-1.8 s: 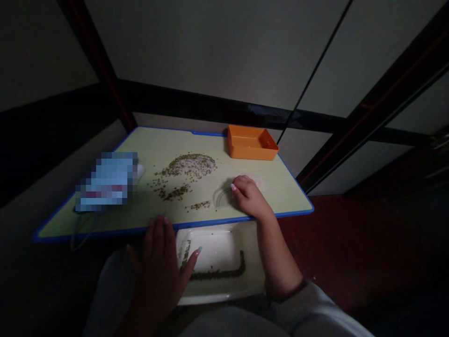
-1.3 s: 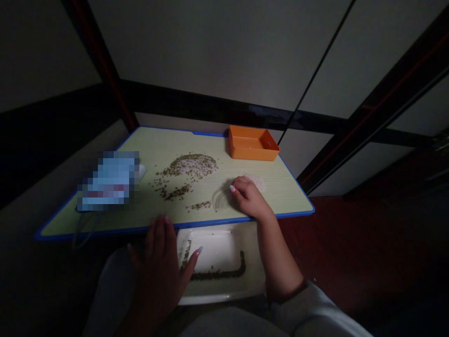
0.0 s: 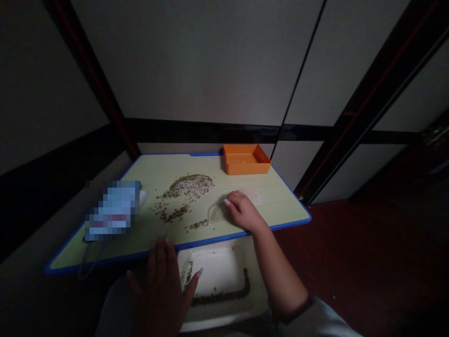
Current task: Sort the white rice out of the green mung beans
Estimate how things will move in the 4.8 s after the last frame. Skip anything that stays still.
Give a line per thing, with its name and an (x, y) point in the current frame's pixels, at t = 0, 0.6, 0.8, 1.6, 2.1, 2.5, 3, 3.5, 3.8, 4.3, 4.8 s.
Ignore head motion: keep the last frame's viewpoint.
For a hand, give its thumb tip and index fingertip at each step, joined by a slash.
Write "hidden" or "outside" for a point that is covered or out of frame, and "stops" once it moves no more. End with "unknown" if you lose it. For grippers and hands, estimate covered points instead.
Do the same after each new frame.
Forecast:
clear round plastic lid: (220, 212) (221, 217) (222, 223) (220, 224) (219, 225) (220, 225) (220, 226) (217, 215) (218, 205) (215, 204) (215, 202)
right hand: (225, 202)/(230, 212) (225, 208)/(226, 213) (224, 213)/(226, 217) (223, 216)/(226, 222) (222, 217)/(227, 222) (222, 217)/(227, 222) (222, 217)/(226, 223) (223, 206)/(228, 216) (226, 199)/(228, 208) (227, 199)/(230, 208) (229, 197)/(232, 208)

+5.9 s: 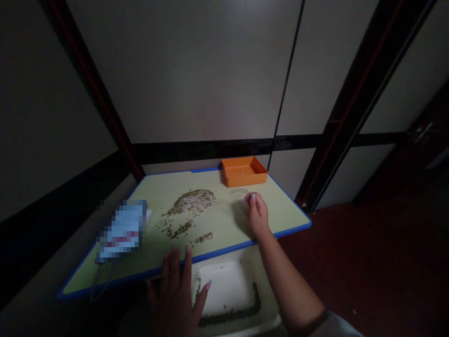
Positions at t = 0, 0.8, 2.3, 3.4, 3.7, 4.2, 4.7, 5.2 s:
clear round plastic lid: (239, 198) (219, 215) (223, 229) (224, 225) (220, 225) (226, 214) (243, 204) (210, 221)
right hand: (253, 195)/(249, 205) (231, 209)/(231, 215) (227, 221)/(236, 228) (230, 217)/(234, 225) (226, 219)/(233, 226) (232, 212)/(237, 217) (247, 203)/(250, 208) (222, 217)/(227, 225)

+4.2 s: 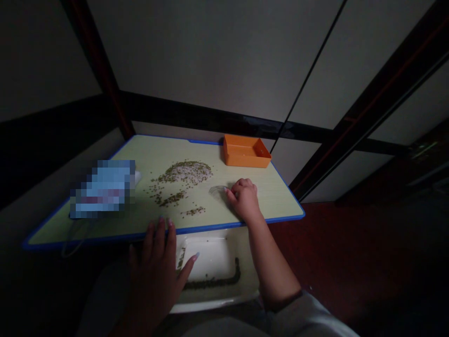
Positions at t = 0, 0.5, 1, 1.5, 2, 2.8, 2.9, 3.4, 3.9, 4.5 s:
clear round plastic lid: (220, 192) (239, 185) (203, 196) (188, 208) (207, 198) (221, 185) (217, 186) (201, 196) (221, 187) (222, 199)
small cluster of mung beans and rice: (194, 212) (194, 212) (194, 212) (189, 211) (204, 202) (207, 197) (207, 197) (204, 198) (208, 202) (208, 202)
right hand: (226, 190)/(231, 196) (244, 185)/(245, 190) (217, 194)/(221, 203) (195, 206)/(203, 206) (214, 195)/(219, 199) (223, 185)/(227, 189) (218, 188)/(223, 191) (207, 199)/(211, 199) (234, 184)/(232, 189) (231, 190)/(231, 196)

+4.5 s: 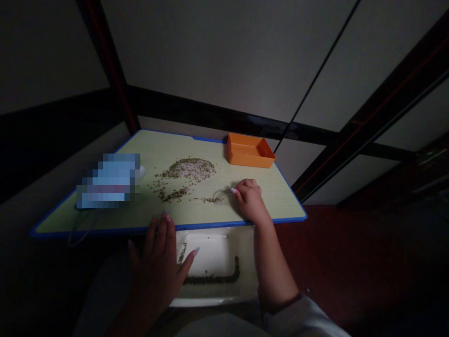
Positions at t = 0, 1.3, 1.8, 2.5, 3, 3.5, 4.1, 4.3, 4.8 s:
clear round plastic lid: (224, 197) (231, 193) (239, 189) (239, 190) (229, 189) (228, 191) (223, 192) stops
right hand: (233, 189)/(234, 195) (240, 187)/(239, 191) (250, 185)/(248, 190) (251, 185)/(250, 191) (238, 186)/(237, 193) (235, 189)/(235, 195) (230, 190)/(235, 195) (229, 193)/(234, 197) (228, 193)/(231, 200)

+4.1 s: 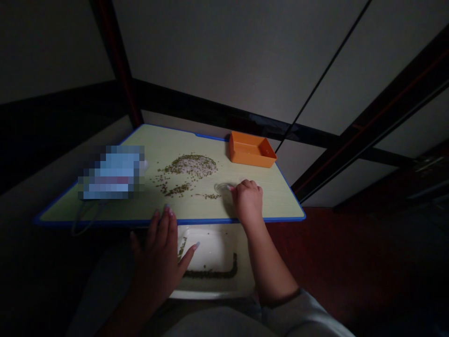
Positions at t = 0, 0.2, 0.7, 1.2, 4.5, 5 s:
clear round plastic lid: (224, 189) (225, 190) (225, 191) (224, 192) (206, 195) (206, 196)
small cluster of mung beans and rice: (211, 196) (211, 196) (211, 196) (211, 196) (204, 199) (204, 202)
right hand: (232, 188)/(236, 193) (231, 191)/(235, 195) (229, 190)/(232, 198) (226, 191)/(227, 198) (214, 192)/(219, 197) (217, 192)/(221, 199)

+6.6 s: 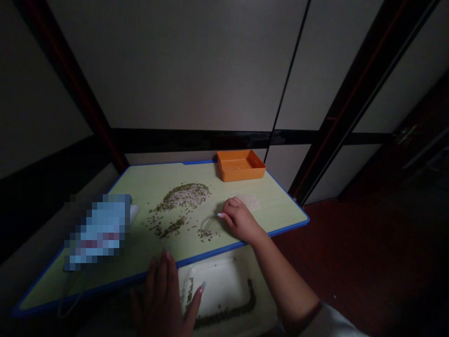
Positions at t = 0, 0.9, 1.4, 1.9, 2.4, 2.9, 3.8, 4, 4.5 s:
clear round plastic lid: (212, 225) (212, 226) (212, 224) (213, 223) (211, 224) (209, 226) (207, 229) stops
right hand: (219, 214)/(222, 220) (217, 217)/(222, 222) (219, 214)/(222, 220) (220, 214)/(223, 218) (219, 214)/(222, 219) (217, 216)/(220, 220) (213, 220)/(219, 221) (213, 220)/(219, 220) (210, 222)/(216, 222)

